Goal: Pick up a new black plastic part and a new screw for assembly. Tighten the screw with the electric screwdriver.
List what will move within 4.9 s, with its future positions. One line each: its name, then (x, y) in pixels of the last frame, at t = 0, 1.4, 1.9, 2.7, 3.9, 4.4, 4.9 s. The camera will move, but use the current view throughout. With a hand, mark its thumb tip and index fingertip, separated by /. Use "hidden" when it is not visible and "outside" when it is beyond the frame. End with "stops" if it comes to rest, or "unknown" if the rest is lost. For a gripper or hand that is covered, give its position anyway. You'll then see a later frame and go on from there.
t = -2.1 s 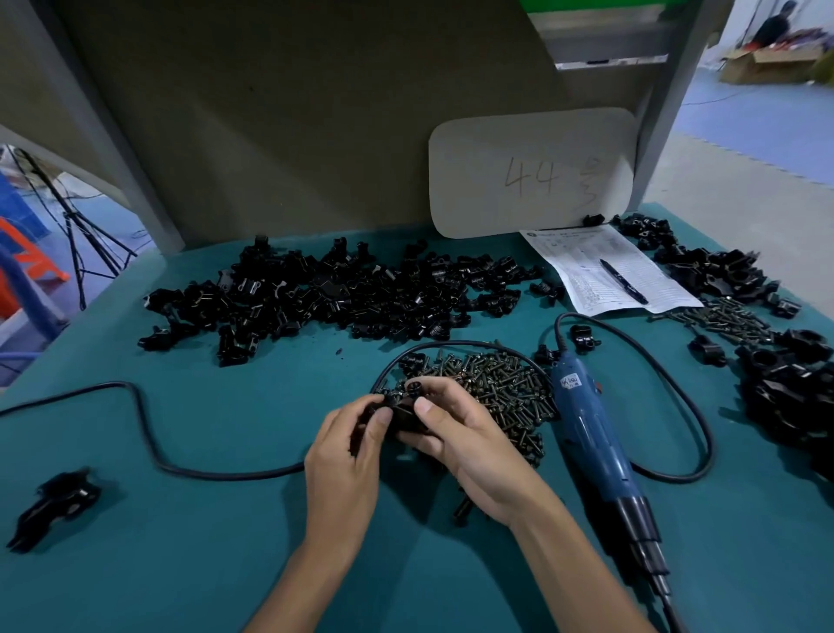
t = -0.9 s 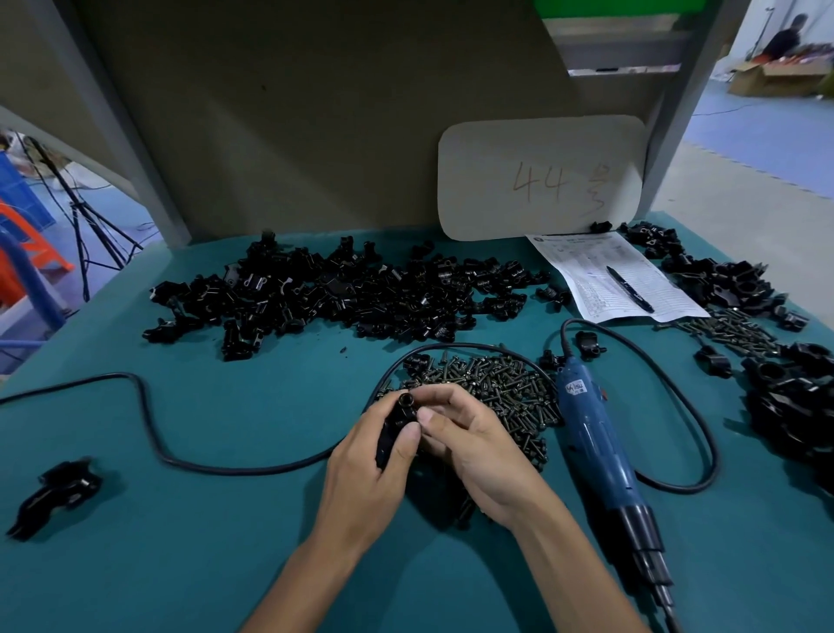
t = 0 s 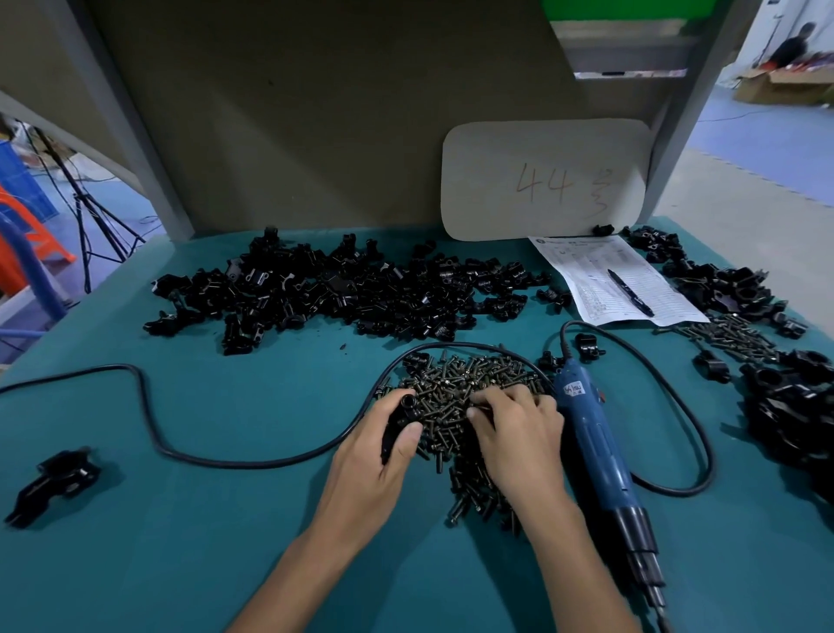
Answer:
black plastic clamp part: (397, 426) (401, 423) (402, 426) (409, 429) (421, 441) stops
blue electric screwdriver: (605, 467) (605, 467) (605, 467) (562, 384) (573, 401) stops
left hand: (414, 426)/(412, 391) (414, 423)/(409, 388) (417, 428)/(414, 392) (426, 432)/(420, 392) (434, 451)/(433, 410) stops
right hand: (473, 405)/(477, 390) (429, 409)/(418, 397) (459, 398)/(469, 408) (604, 359)/(581, 361) (601, 367)/(586, 370) stops

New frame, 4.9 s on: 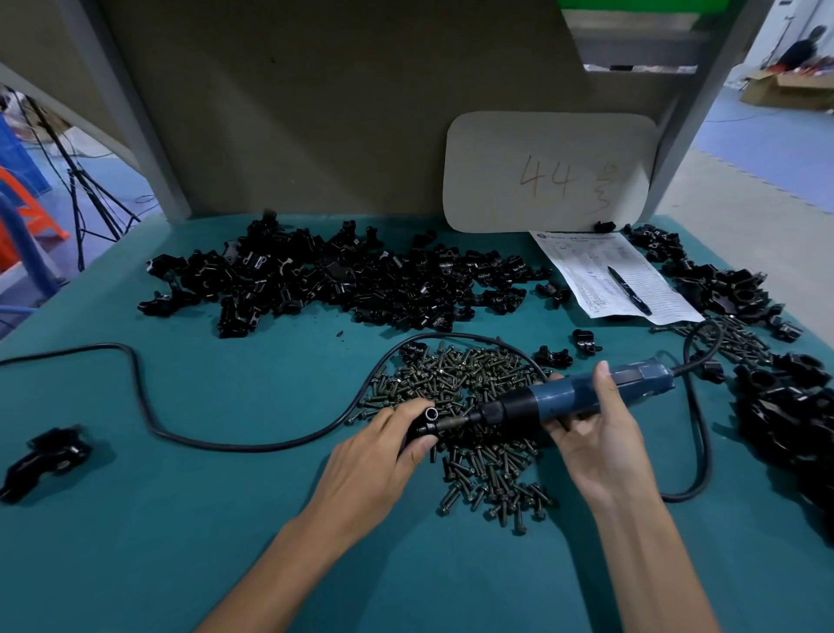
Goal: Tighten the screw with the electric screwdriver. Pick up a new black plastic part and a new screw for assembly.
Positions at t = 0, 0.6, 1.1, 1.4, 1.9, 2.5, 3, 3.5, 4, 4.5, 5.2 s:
black plastic clamp part: (418, 428) (401, 426) (359, 394) (371, 400) (399, 417) (410, 414) (420, 423) (420, 426) (423, 429) (432, 437) (417, 428)
blue electric screwdriver: (567, 397) (573, 380) (656, 459) (629, 428) (646, 460) (646, 460) (646, 460) (646, 460) (646, 460) (646, 460) (642, 453)
small dark metal screw: hidden hidden hidden hidden hidden (475, 389) (447, 404) (441, 416) hidden hidden hidden
left hand: (431, 435)/(432, 398) (418, 419)/(414, 397) (381, 380)/(381, 389) (392, 390)/(395, 396) (425, 417)/(412, 383) (427, 413)/(416, 378) (435, 422)/(421, 391) (435, 426)/(419, 389) (433, 439)/(423, 403) (437, 446)/(434, 406) (435, 431)/(416, 418)
right hand: (593, 366)/(580, 370) (617, 363)/(591, 361) (596, 439)/(662, 391) (543, 418)/(562, 384) (471, 408)/(469, 403) (488, 380)/(457, 380) (458, 391)/(447, 383) (438, 407)/(443, 403) (441, 409)/(442, 421) (447, 403)/(447, 438) (603, 450)/(640, 445)

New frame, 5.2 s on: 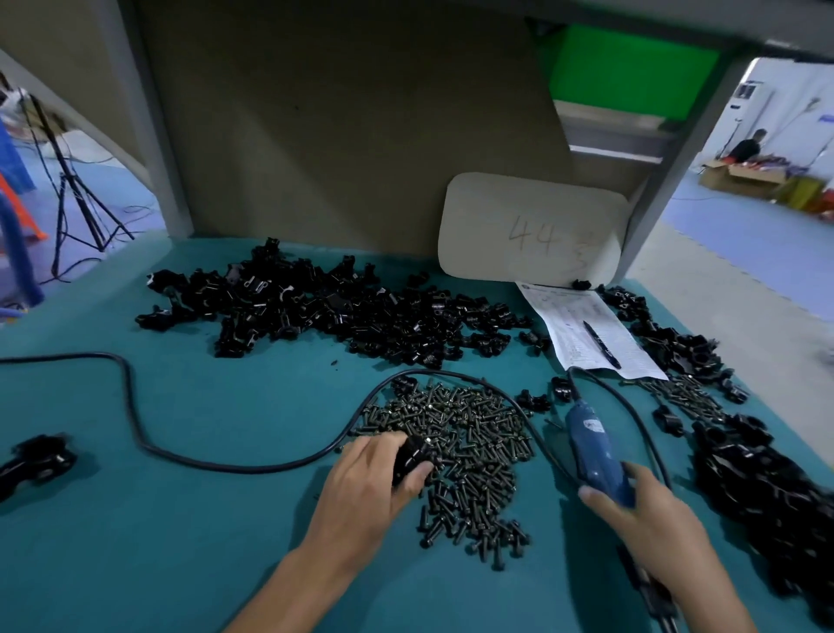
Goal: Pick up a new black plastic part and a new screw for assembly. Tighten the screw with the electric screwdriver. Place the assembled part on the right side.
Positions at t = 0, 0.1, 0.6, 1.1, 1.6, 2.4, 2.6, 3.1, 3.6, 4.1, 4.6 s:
black plastic clamp part: (409, 457) (413, 465) (418, 493) (419, 493) (419, 493) (419, 491) (418, 492) (395, 491) (457, 475) (792, 582) (812, 571)
blue electric screwdriver: (612, 493) (621, 477) (564, 433) (546, 435) (546, 438) (540, 438) (539, 438) (586, 413) (575, 494) (592, 516) (592, 516)
left hand: (427, 461)/(408, 448) (430, 470)/(410, 459) (432, 495)/(409, 483) (429, 498)/(407, 488) (437, 505)/(410, 487) (435, 499)/(408, 484) (436, 500)/(408, 485) (428, 491)/(395, 491) (484, 485)/(462, 453) (553, 500)/(537, 441) (488, 454)/(482, 427)
right hand: (577, 491)/(609, 488) (596, 450)/(595, 464) (606, 395)/(568, 402) (582, 400)/(552, 404) (578, 405)/(551, 413) (572, 404)/(544, 411) (572, 403)/(544, 410) (610, 381)/(578, 383) (554, 471)/(592, 453) (752, 557)/(785, 545) (792, 580)/(819, 547)

